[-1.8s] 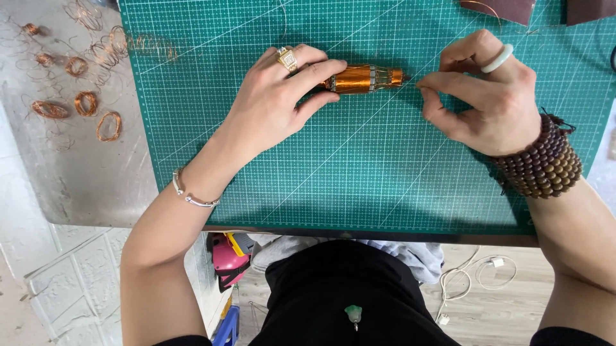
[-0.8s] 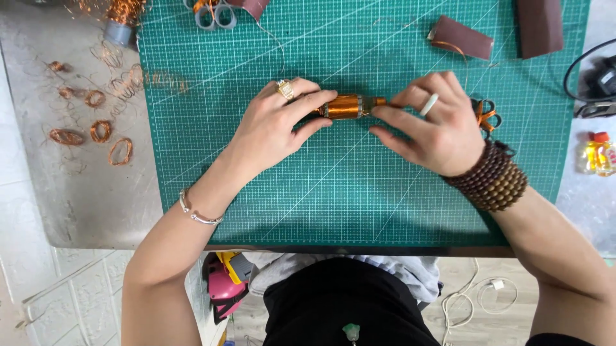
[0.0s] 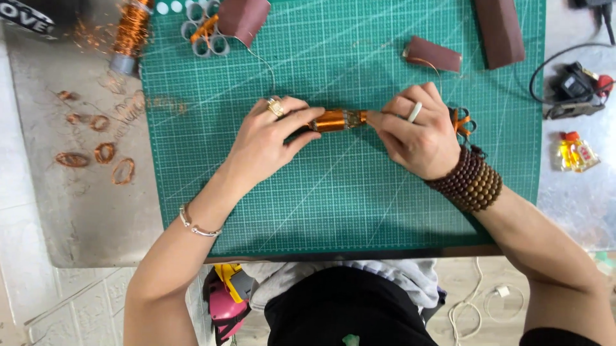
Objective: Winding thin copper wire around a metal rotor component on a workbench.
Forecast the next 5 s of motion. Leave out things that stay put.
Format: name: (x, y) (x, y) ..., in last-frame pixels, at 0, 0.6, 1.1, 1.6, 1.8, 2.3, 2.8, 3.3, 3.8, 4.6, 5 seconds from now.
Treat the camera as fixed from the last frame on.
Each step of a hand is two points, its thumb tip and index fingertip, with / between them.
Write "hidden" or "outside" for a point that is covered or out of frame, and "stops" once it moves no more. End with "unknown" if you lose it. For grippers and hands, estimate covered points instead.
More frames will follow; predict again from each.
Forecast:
thin copper wire strand: (352, 137) (350, 147) (356, 136) (369, 130) (363, 132) (372, 124) (372, 123) (367, 129) (352, 144) (364, 133) (374, 123)
left hand: (318, 133)/(321, 114) (340, 143)/(342, 143) (322, 135)/(328, 134) (322, 130)/(324, 113) (322, 129)/(324, 112) (322, 129)/(324, 111) (323, 130)/(320, 112) (328, 135)/(324, 111) (339, 138)/(337, 143) (347, 167)/(322, 125) (324, 131)/(324, 113)
right hand: (373, 116)/(370, 119) (359, 141)/(362, 147) (370, 137)/(370, 141) (381, 131)/(379, 129) (372, 135)/(372, 133) (380, 120)/(382, 124) (380, 121)/(381, 124) (378, 123)/(381, 128) (366, 143)/(364, 141) (375, 136)/(373, 133) (383, 124)/(383, 125)

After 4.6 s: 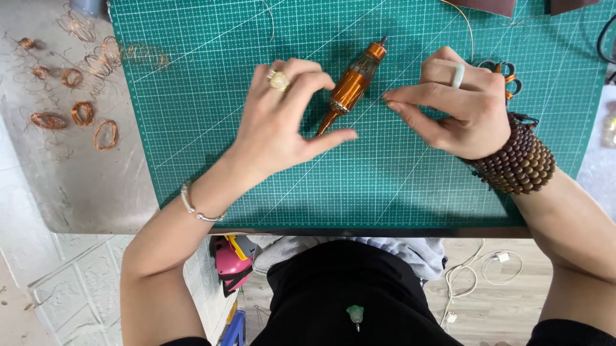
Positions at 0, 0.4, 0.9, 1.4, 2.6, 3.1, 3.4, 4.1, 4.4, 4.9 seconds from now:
thin copper wire strand: (380, 96) (393, 83) (395, 87) (387, 88) hidden hidden (370, 86) (374, 88) (369, 86) (368, 86)
left hand: (357, 138)/(328, 85) (330, 92)/(332, 69) (329, 89)/(332, 66) (328, 93)/(333, 68) (326, 95)/(332, 76) (327, 97)/(335, 77) (325, 97)/(331, 77) (327, 99)/(333, 71) (327, 98)/(335, 70) (327, 97)/(329, 66)
right hand: (393, 101)/(391, 97) (405, 85)/(405, 87) (405, 82)/(405, 84) (399, 82)/(401, 84) (376, 82)/(374, 89) (381, 81)/(380, 86) (384, 77)/(384, 82) (384, 82)/(384, 84) (378, 80)/(378, 84) (364, 85)/(370, 75)

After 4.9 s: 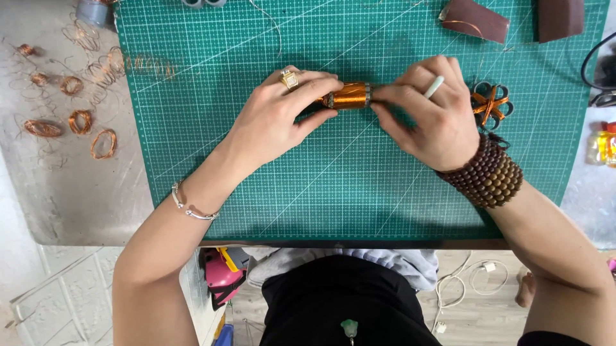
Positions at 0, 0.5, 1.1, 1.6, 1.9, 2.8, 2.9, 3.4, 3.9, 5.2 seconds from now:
copper-wound metal rotor: (349, 95) (349, 96) (349, 96) (349, 96) (349, 99) (348, 101) (348, 100) (347, 102) (341, 101) (333, 107)
left hand: (334, 112)/(338, 83) (334, 114)/(338, 85) (334, 114)/(338, 85) (330, 113)/(326, 84) (325, 109)/(321, 105) (320, 109)/(313, 107) (320, 109)/(313, 107) (322, 113)/(316, 107) (304, 107)/(295, 109) (281, 135)/(251, 163)
right hand: (372, 102)/(377, 92) (380, 100)/(384, 98) (382, 94)/(385, 94) (373, 103)/(381, 92) (374, 104)/(379, 100) (380, 101)/(380, 95) (381, 101)/(381, 93) (377, 115)/(376, 90) (382, 108)/(379, 98) (357, 109)/(353, 95)

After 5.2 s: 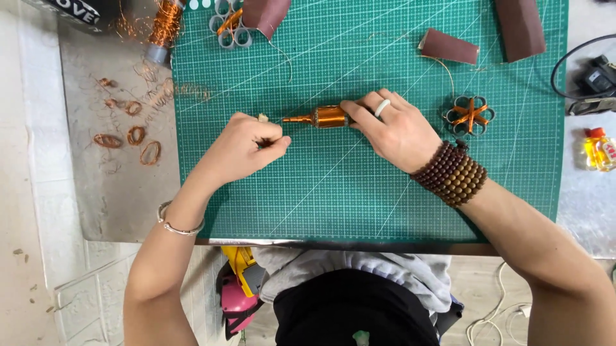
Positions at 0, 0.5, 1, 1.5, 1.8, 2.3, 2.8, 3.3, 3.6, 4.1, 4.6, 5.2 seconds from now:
copper-wound metal rotor: (330, 117) (333, 111) (330, 113) (330, 113) (328, 116) (334, 115) (335, 117) (342, 114) (352, 105) stops
left hand: (287, 139)/(263, 161) (309, 122)/(299, 123) (312, 121)/(293, 136) (305, 121)/(287, 143) (305, 124)/(287, 145) (313, 130)/(299, 153) (311, 130)/(299, 152) (298, 120)/(304, 122) (270, 113)/(276, 124) (246, 100)/(252, 91) (311, 113)/(308, 120) (248, 105)/(256, 106)
right hand: (350, 118)/(346, 107) (355, 114)/(349, 100) (363, 114)/(342, 111) (362, 111)/(350, 116) (356, 112)/(350, 121) (361, 109)/(347, 115) (348, 127)/(339, 100) (349, 122)/(346, 101) (357, 115)/(358, 89) stops

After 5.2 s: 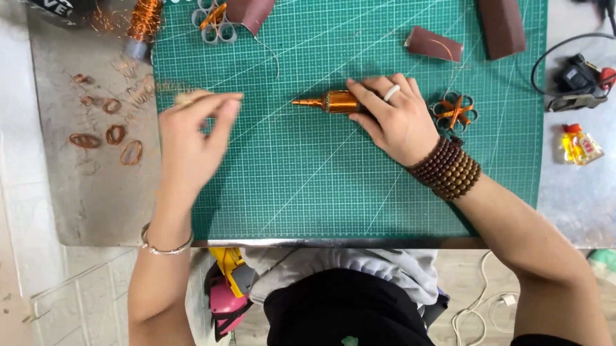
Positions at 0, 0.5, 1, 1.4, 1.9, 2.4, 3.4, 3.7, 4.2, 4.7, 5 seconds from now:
thin copper wire strand: hidden (335, 126) (338, 126) (358, 118) (355, 108) (357, 109) hidden hidden hidden hidden hidden
left hand: (236, 102)/(243, 103) (335, 149)/(326, 159) (353, 167)/(339, 174) (338, 115)/(342, 85) (327, 121)/(335, 93) (329, 120)/(332, 93) (323, 112)/(336, 99) stops
right hand: (351, 112)/(350, 85) (341, 142)/(339, 142) (344, 135)/(344, 140) (367, 115)/(362, 119) (359, 109)/(363, 117) (361, 107)/(367, 117) (447, 84)/(452, 105) (407, 93)/(400, 96) (385, 99)/(379, 93) (390, 105)/(381, 100) (386, 101)/(381, 99)

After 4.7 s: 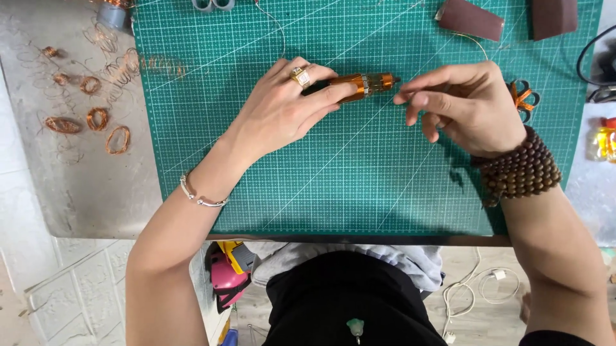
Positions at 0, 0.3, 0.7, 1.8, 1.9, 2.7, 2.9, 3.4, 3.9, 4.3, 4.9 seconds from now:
thin copper wire strand: hidden hidden hidden (379, 97) (379, 95) (383, 97) (384, 96) (382, 96) (376, 98) (365, 107) (366, 108)
left hand: (335, 102)/(354, 83) (336, 105)/(352, 83) (335, 106)/(349, 82) (356, 115)/(349, 111) (364, 107)/(368, 102) (348, 109)/(338, 88) (342, 104)/(343, 89) (341, 101)/(343, 90) (354, 105)/(356, 88) (354, 109)/(353, 107) (354, 106)/(355, 107)
right hand: (414, 99)/(404, 92) (412, 95)/(405, 91) (408, 82)/(405, 82) (391, 92)/(386, 95) (390, 95)/(384, 96) (401, 88)/(403, 87) (404, 84)/(405, 82) (398, 90)/(399, 90) (389, 94)/(398, 95) (378, 109)/(381, 105) (378, 108)/(376, 112)

